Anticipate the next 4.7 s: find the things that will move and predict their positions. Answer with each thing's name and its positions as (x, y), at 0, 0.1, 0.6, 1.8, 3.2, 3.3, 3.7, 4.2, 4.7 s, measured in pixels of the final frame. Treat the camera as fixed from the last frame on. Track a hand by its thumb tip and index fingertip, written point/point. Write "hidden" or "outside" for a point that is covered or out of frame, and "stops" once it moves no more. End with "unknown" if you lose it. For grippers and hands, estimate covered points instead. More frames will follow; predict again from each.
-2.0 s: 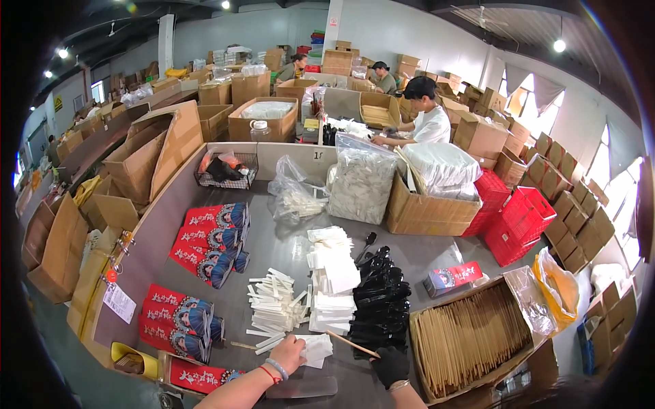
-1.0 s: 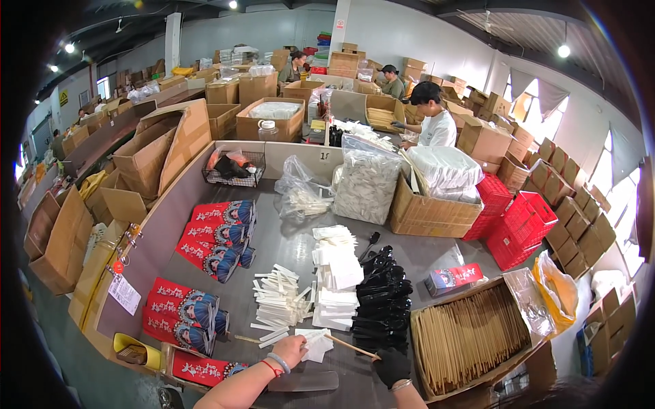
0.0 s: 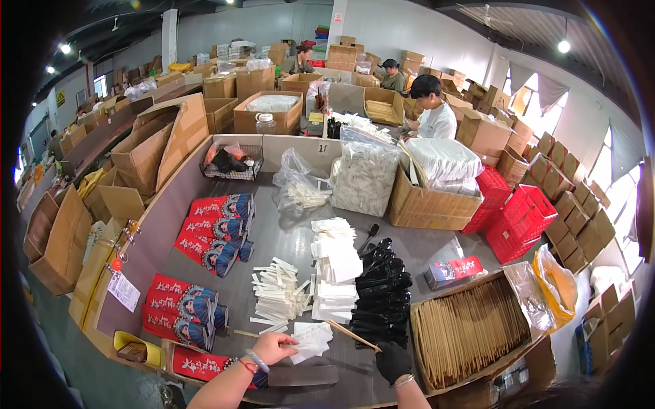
clear plastic loading chute: (304, 375) (304, 375) (304, 375) (304, 375) (314, 373) (318, 372) (333, 367) stops
red printed cutlery sleeve: (208, 366) (208, 366) (208, 366) (210, 364) (221, 368) (226, 364) hidden hidden hidden
stack of filled red sleeves: (184, 311) (184, 311) (184, 311) (184, 311) (184, 311) (184, 311) (182, 310) (186, 304) (200, 266)
pair of wooden chopsticks: (354, 335) (354, 337) (346, 340) (309, 375) hidden hidden hidden hidden hidden
folded white napkin: (310, 346) (305, 361) (298, 377) (293, 378) hidden hidden hidden hidden hidden
left hand: (297, 352)/(294, 344) (292, 363)/(292, 355) (286, 378)/(288, 373) (270, 390)/(266, 366) (283, 382)/(292, 370) (277, 377)/(285, 367) (210, 341)/(216, 315) (216, 336)/(193, 294) (228, 298)/(210, 260)
right hand: (376, 352)/(377, 348) (376, 351)/(377, 348) (368, 354)/(369, 350) (339, 380)/(332, 370) (316, 385)/(315, 363) (322, 383)/(321, 361) (340, 382)/(350, 363) stops

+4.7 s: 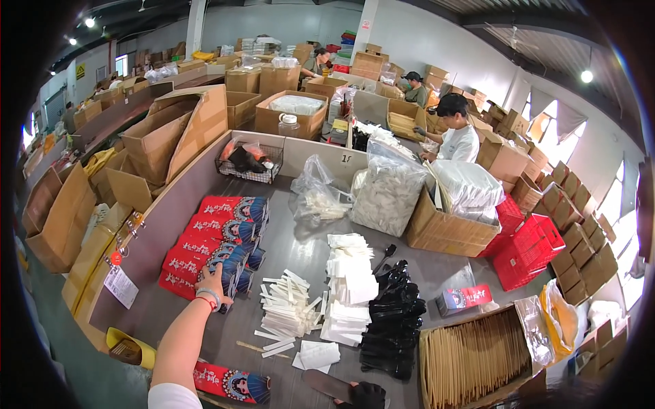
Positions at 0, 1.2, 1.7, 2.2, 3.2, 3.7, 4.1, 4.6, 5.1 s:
clear plastic loading chute: (333, 385) hidden hidden hidden hidden hidden (332, 379) (331, 383) (314, 392)
red printed cutlery sleeve: (227, 382) (227, 382) (227, 382) (227, 382) (227, 382) (227, 382) (227, 382) (213, 382) (216, 380)
stack of filled red sleeves: (205, 268) (226, 220) (220, 241) stops
stack of filled red sleeves: (229, 224) (243, 192) (237, 202) stops
left hand: (231, 305)/(216, 263) (247, 253)/(233, 217) outside/(353, 390) outside outside outside outside (262, 396)/(256, 385) (275, 393)/(256, 372)
right hand: (340, 401)/(353, 384) (339, 406)/(348, 389) (339, 400)/(351, 382) (343, 395)/(352, 381) (374, 378)/(371, 377) (372, 382)/(373, 381) (340, 396)/(353, 381) (338, 403)/(351, 384) (334, 400)/(334, 392)

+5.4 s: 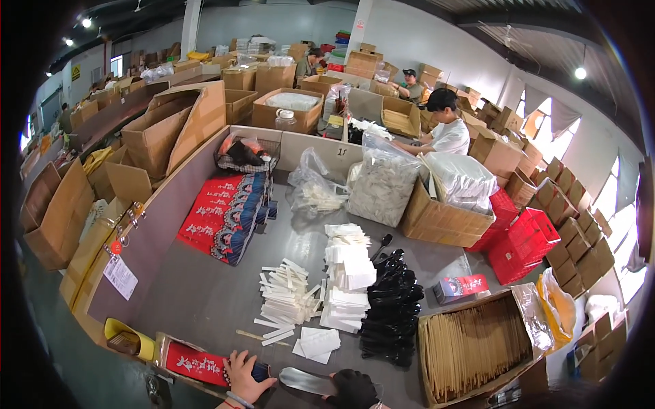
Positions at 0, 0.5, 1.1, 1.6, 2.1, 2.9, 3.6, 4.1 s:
clear plastic loading chute: (312, 382) (303, 388) (291, 378) (307, 383) stops
pair of wooden chopsticks: hidden hidden hidden hidden hidden (393, 348) (363, 341) (357, 345)
folded white napkin: hidden hidden hidden (321, 341) (321, 341) (321, 341) (318, 360) (298, 383)
left hand: (276, 382)/(254, 361) (276, 383)/(255, 361) (277, 381)/(258, 355) (273, 333)/(269, 329) (272, 339)/(269, 336) (314, 354)/(312, 340) (310, 368)/(311, 359) (286, 386)/(287, 383)
right hand: (329, 399)/(334, 381) (320, 401)/(324, 380) (294, 394)/(297, 375) (424, 363)/(435, 358) (463, 358)/(467, 358) (384, 364)/(384, 365) (378, 357)/(384, 349) (379, 358)/(381, 355)

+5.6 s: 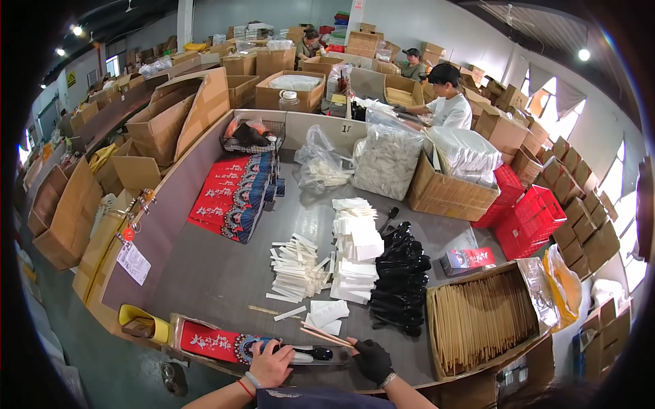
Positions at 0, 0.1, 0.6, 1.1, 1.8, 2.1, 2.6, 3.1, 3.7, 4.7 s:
clear plastic loading chute: (319, 356) (319, 356) (319, 356) (319, 356) (360, 356) (360, 356) (331, 355) (348, 348) (326, 352) (318, 357)
red printed cutlery sleeve: (229, 347) (230, 348) (224, 341) (233, 348) (236, 347) (251, 350) (243, 341) (204, 277) (197, 275) (197, 275)
red printed cutlery sleeve: hidden hidden hidden hidden hidden (192, 337) (192, 337) (192, 337) (227, 345) (227, 347)
pair of wooden chopsticks: (329, 337) (327, 339) (322, 353) (313, 360) hidden hidden hidden hidden hidden hidden
left hand: (291, 371)/(293, 354) (290, 372)/(293, 354) (282, 368)/(280, 341) (296, 371)/(295, 347) (309, 364)/(310, 346) (302, 371)/(314, 346) (312, 355)/(313, 351) (256, 321)/(257, 312) (286, 356)/(264, 333) (282, 318)/(279, 313)
right hand: (353, 352)/(349, 339) (352, 354)/(348, 342) (354, 359)/(350, 350) (325, 363)/(321, 358) (312, 365)/(316, 354) (311, 367)/(316, 354) (330, 369)/(334, 347) (352, 363)/(363, 342) (341, 368)/(348, 347) (378, 343)/(386, 334)

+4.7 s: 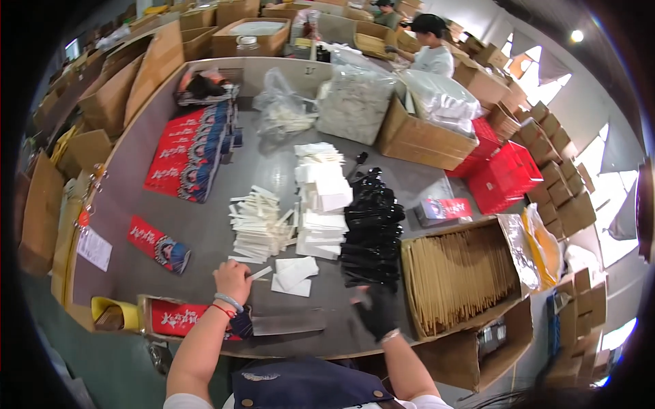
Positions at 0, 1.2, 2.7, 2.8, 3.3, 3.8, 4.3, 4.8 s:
pair of wooden chopsticks: hidden (378, 259) (274, 304) (290, 293) (325, 290) (294, 307) (286, 320) (298, 325)
folded white napkin: (298, 271) (301, 269) (282, 328) (285, 327) (275, 324) (275, 324) hidden hidden
left hand: (252, 279)/(249, 274) (290, 285)/(285, 272) (267, 340)/(268, 329) (268, 341)/(270, 329) (265, 329)/(263, 314) (258, 339)/(255, 318) (263, 337)/(259, 311) (278, 339)/(278, 310)
right hand: (356, 303)/(363, 292) (400, 285)/(402, 283) (298, 316)/(303, 303) (310, 313)/(316, 301) (330, 311)/(337, 297) (319, 322)/(320, 307) (313, 323)/(305, 313) (306, 328)/(308, 320)

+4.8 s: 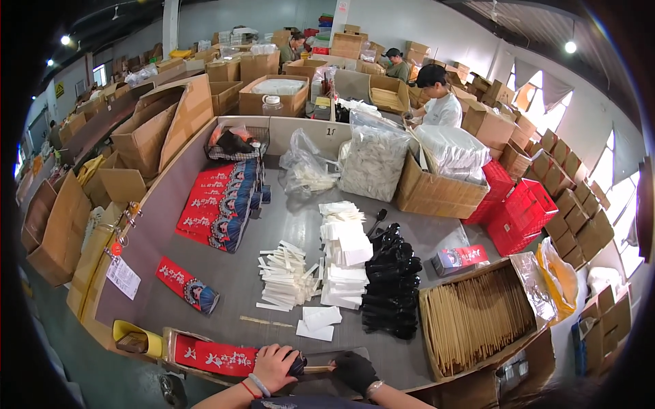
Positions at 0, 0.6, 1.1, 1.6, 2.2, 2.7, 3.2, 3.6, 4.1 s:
clear plastic loading chute: (319, 364) (324, 362) (329, 353) (312, 365) (318, 363) stops
red printed cutlery sleeve: (230, 359) (237, 354) (189, 292) stops
red printed cutlery sleeve: hidden (182, 349) (182, 349) (220, 357) (221, 357) stops
pair of wooden chopsticks: hidden hidden hidden hidden hidden hidden (409, 301) (367, 325) (375, 327)
folded white napkin: (322, 317) (322, 317) (322, 317) (322, 317) (322, 317) (328, 317) (323, 326) (311, 366) (313, 368)
white wrapped toothpick: (272, 307) (272, 307) (272, 307) (272, 307) (280, 311) hidden hidden hidden (306, 357)
left hand: (298, 380)/(300, 354) (293, 369)/(302, 361) (269, 353)/(262, 337) (280, 365)/(255, 340) (269, 315)/(268, 308) (315, 328)/(313, 319) (320, 339)/(317, 328) (296, 378)/(298, 365) (294, 389)/(298, 369)
right hand: (326, 372)/(328, 365) (325, 376)/(328, 353) (341, 370)/(349, 349) (324, 377)/(332, 360) (408, 337)/(415, 329) (474, 332)/(478, 331) (433, 327)/(435, 323) (385, 337)/(387, 331) (351, 347)/(351, 343)

